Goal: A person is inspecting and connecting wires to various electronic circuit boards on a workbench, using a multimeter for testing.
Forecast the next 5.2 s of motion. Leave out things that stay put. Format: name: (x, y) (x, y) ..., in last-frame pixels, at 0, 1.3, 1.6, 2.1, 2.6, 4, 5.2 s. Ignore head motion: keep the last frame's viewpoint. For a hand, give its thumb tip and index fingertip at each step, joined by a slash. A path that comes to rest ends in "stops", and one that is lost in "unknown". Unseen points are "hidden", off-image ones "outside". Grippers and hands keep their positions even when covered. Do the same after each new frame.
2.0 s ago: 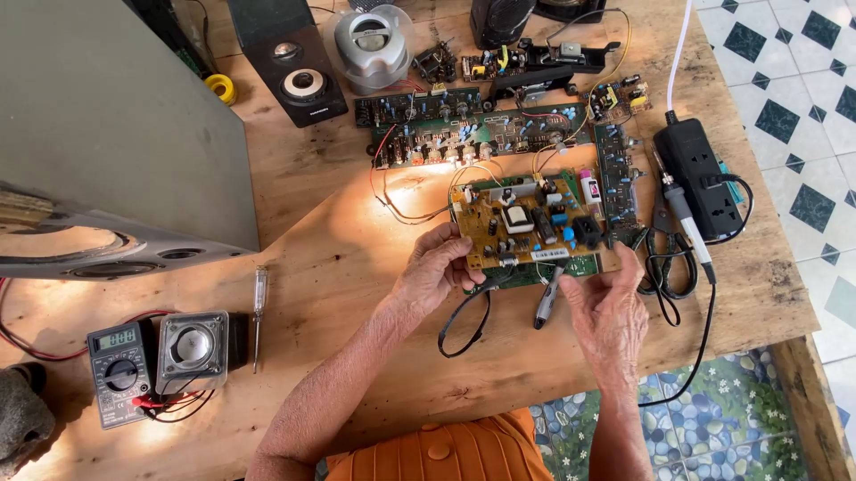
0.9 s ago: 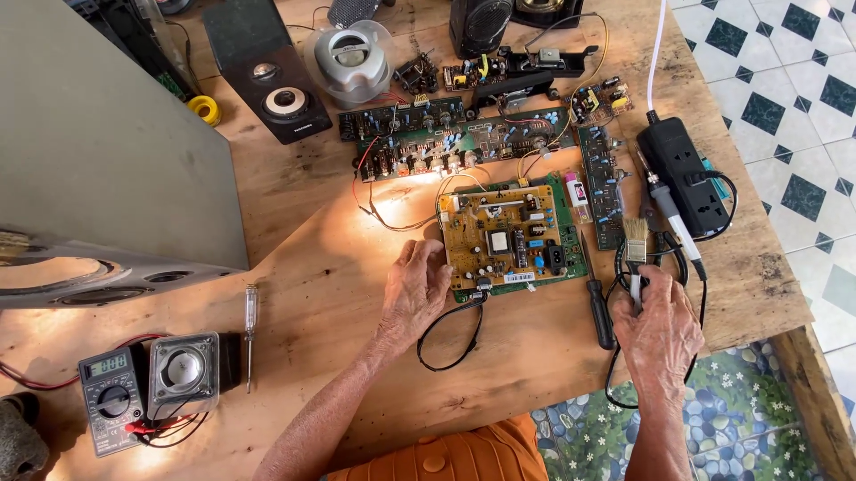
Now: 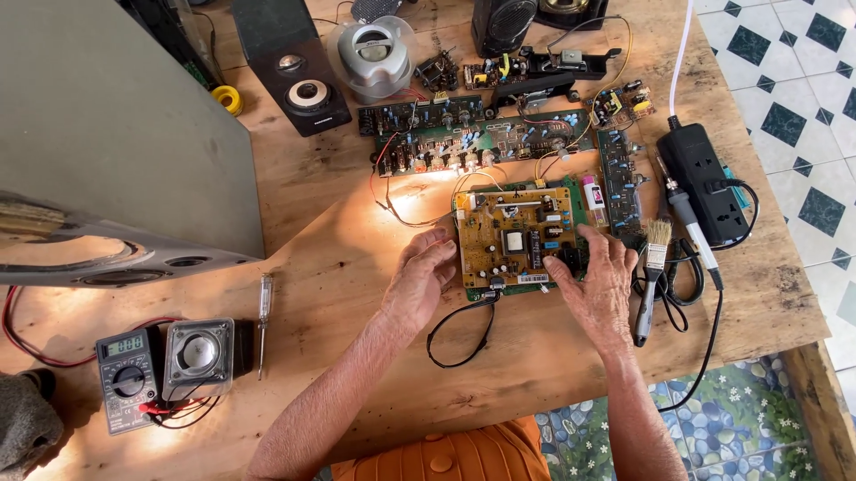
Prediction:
yellow power supply board: (519, 238) (445, 270) (431, 284) (447, 284) (445, 293) (439, 297) (439, 297)
wide green circuit board: (530, 240) (454, 273) (444, 289) (457, 291) (456, 293) (450, 297) (450, 297)
long green circuit board: (483, 143) (483, 143) (483, 143) (423, 169) (422, 199) (410, 202) (410, 202)
short narrow green circuit board: (420, 115) (420, 115) (420, 115) (420, 115) (420, 115) (404, 117) (448, 149)
thin red and black wire: (374, 191) (374, 191) (374, 191) (374, 191) (374, 191) (374, 191) (366, 231)
left hand: (455, 245)/(447, 230) (405, 280)/(381, 262) (390, 299)/(367, 284) (405, 300)/(389, 275) (390, 307)/(378, 271) (352, 258)/(295, 210) (330, 265)/(344, 268)
right hand: (547, 260)/(582, 228) (493, 297)/(493, 270) (483, 300)/(480, 281) (458, 201)/(459, 165) (445, 219)/(429, 185) (459, 133)/(438, 94) (494, 177)/(497, 127)

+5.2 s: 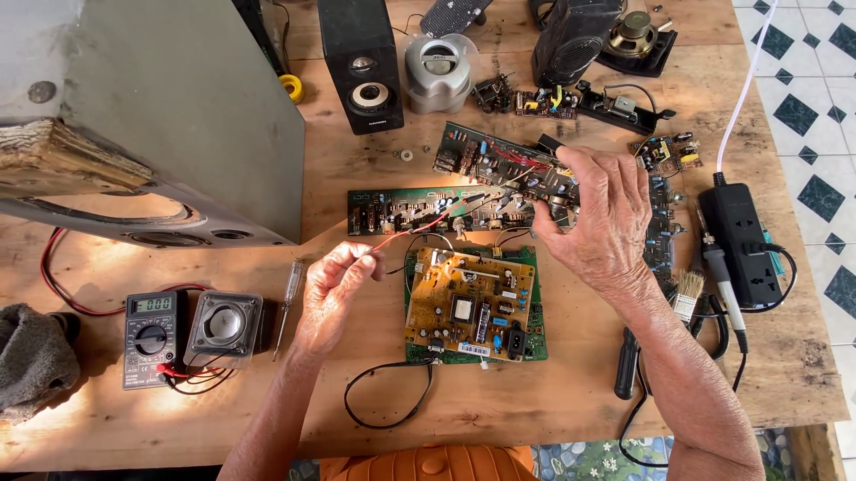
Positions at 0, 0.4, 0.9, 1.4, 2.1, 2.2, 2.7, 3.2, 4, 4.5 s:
short narrow green circuit board: (508, 166) (487, 169) (471, 186) (462, 203) (461, 201) (461, 200) (459, 183) (471, 188) (456, 212) (465, 213)
thin red and black wire: (408, 231) (403, 227) (400, 223) (401, 234) (385, 224) (384, 226) (375, 214) stops
left hand: (374, 257)/(386, 262) (374, 263)/(380, 252) (366, 252)/(374, 246) (397, 246)/(392, 231) (352, 244)/(357, 218) (352, 247)/(358, 222) (357, 228)/(363, 227) (369, 238)/(346, 199) (414, 267)/(415, 263) (413, 264)/(414, 266)
right hand: (545, 199)/(562, 153) (523, 197)/(531, 154) (502, 222)/(517, 161) (489, 225)/(488, 177) (483, 221)/(486, 178) (479, 220)/(487, 178) (480, 210)/(495, 166) (488, 215)/(503, 177) (479, 229)/(483, 195) (424, 355)/(426, 261)

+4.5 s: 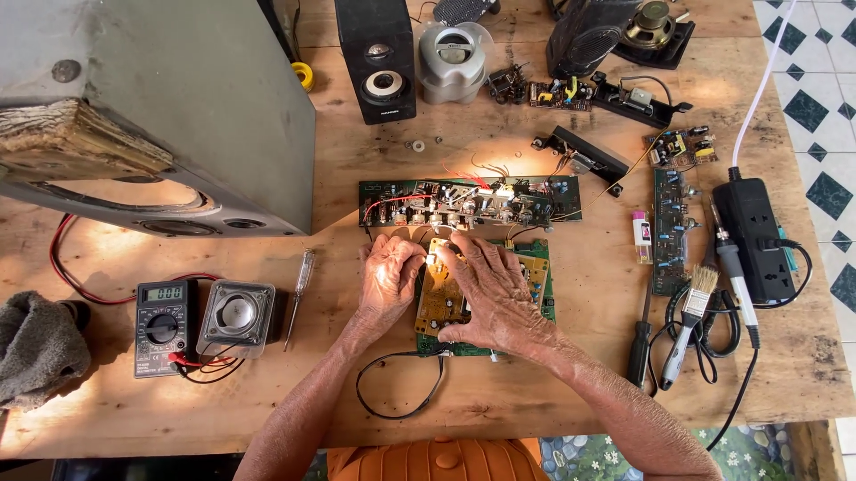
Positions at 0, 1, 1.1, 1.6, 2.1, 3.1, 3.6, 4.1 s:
yellow power supply board: (481, 294) (483, 295) (482, 297) (481, 299) (481, 299) (485, 297) (498, 292) (489, 324)
thin red and black wire: (395, 199) (395, 199) (395, 199) (395, 199) (395, 199) (395, 199) (395, 199) (439, 198)
left hand: (426, 255)/(426, 257) (425, 258)/(425, 262) (425, 256)/(426, 262) (432, 258)/(421, 271) (425, 258)/(422, 270) (417, 281)/(405, 278) (450, 285)/(445, 288) (451, 298)/(455, 291)
right hand: (436, 346)/(440, 252) (439, 347)/(442, 253) (439, 346)/(442, 254) (435, 349)/(440, 253) (437, 346)/(441, 254) (442, 347)/(442, 250) (454, 338)/(468, 236) (459, 264)/(463, 261)

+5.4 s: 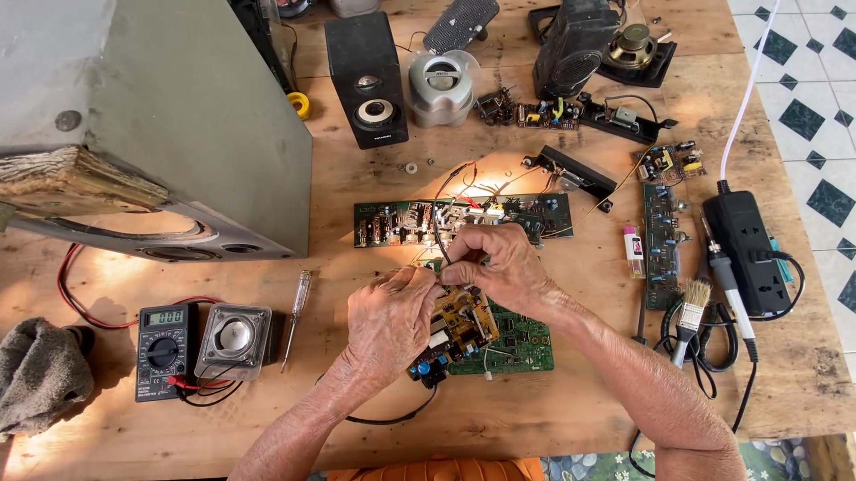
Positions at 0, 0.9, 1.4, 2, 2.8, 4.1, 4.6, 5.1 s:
yellow power supply board: (448, 327) (464, 332) (475, 333) (479, 334) (459, 326) stops
dark perforated speaker grille: (460, 25) (460, 25) (460, 25) (460, 25) (460, 25) (438, 1) outside outside
thin red and black wire: (436, 214) (541, 155) (507, 193) (395, 273) stops
left hand: (432, 289)/(424, 294) (393, 286)/(402, 296) (413, 312)/(417, 316) (415, 331)/(410, 313) (393, 263)/(367, 227) (384, 267)/(357, 231) (381, 265)/(359, 229) (366, 249)/(350, 223)
right hand: (440, 270)/(447, 265) (522, 185)/(522, 179) (488, 265)/(491, 204) (489, 239)/(487, 200) (481, 250)/(482, 193) outside/(462, 6) outside (512, 210)/(501, 173)

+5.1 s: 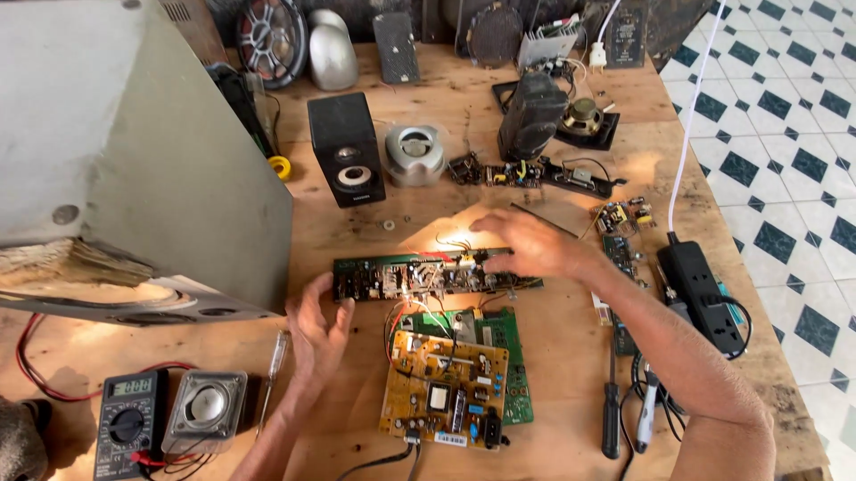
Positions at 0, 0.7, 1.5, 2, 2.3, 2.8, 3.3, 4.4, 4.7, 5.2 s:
long green circuit board: (439, 275) (433, 272) (425, 266) (421, 267) (425, 258) (425, 259) (426, 256) (394, 283) (382, 284) (397, 277)
short narrow green circuit board: (439, 278) (433, 273) (432, 269) (435, 268) (438, 261) (435, 263) (436, 262) (402, 283) (392, 285) (404, 276)
left hand: (348, 303)/(332, 279) (331, 282)/(332, 274) (333, 278)/(330, 263) (329, 274)/(327, 265) (333, 262)/(332, 251) (329, 270)/(328, 255) (328, 267)/(327, 251) (297, 287)/(296, 298) (289, 295)/(286, 299) (306, 292)/(296, 296)
right hand: (484, 264)/(472, 230) (461, 311)/(460, 244) (465, 302)/(454, 235) (468, 291)/(467, 226) (523, 272)/(524, 258) (527, 283)/(524, 256) (514, 267)/(521, 273) (519, 281)/(524, 276) (519, 273)/(521, 272) (542, 260)/(542, 265)

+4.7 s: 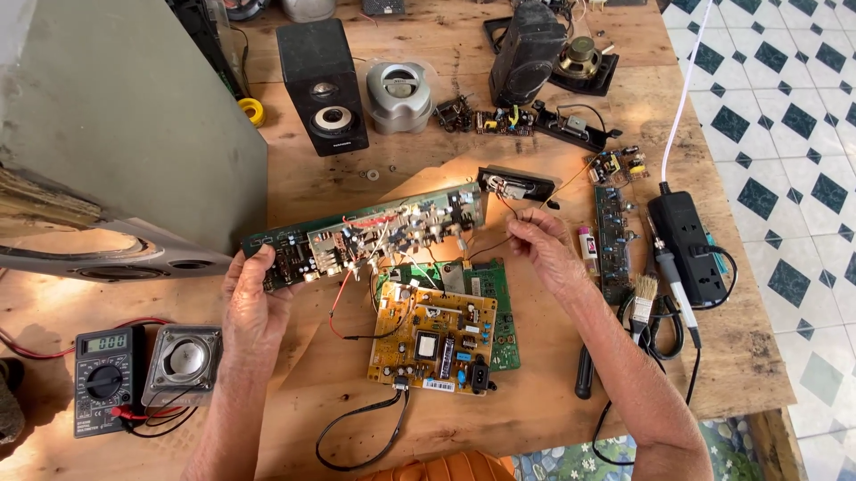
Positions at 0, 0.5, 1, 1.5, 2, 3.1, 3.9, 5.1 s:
yellow power supply board: (432, 338) (432, 338) (432, 338) (432, 338) (446, 329) (458, 321) (460, 320) (463, 333)
long green circuit board: (366, 237) (382, 229) (387, 228) (402, 218) stops
short narrow green circuit board: (377, 237) (390, 228) (395, 228) (403, 222) stops
left hand: (266, 247)/(263, 250) (285, 244)/(275, 249) (299, 232)/(276, 218) (315, 225)/(294, 194) (500, 328)/(487, 295) (513, 318)/(494, 285) (514, 316)/(495, 283) (490, 283)/(473, 270)
right hand: (510, 223)/(511, 223) (533, 210)/(533, 215) (546, 210)/(547, 217) (509, 252)/(485, 249) (502, 262)/(491, 252) (492, 254)/(499, 253) (486, 249)/(492, 248) (526, 269)/(534, 260)

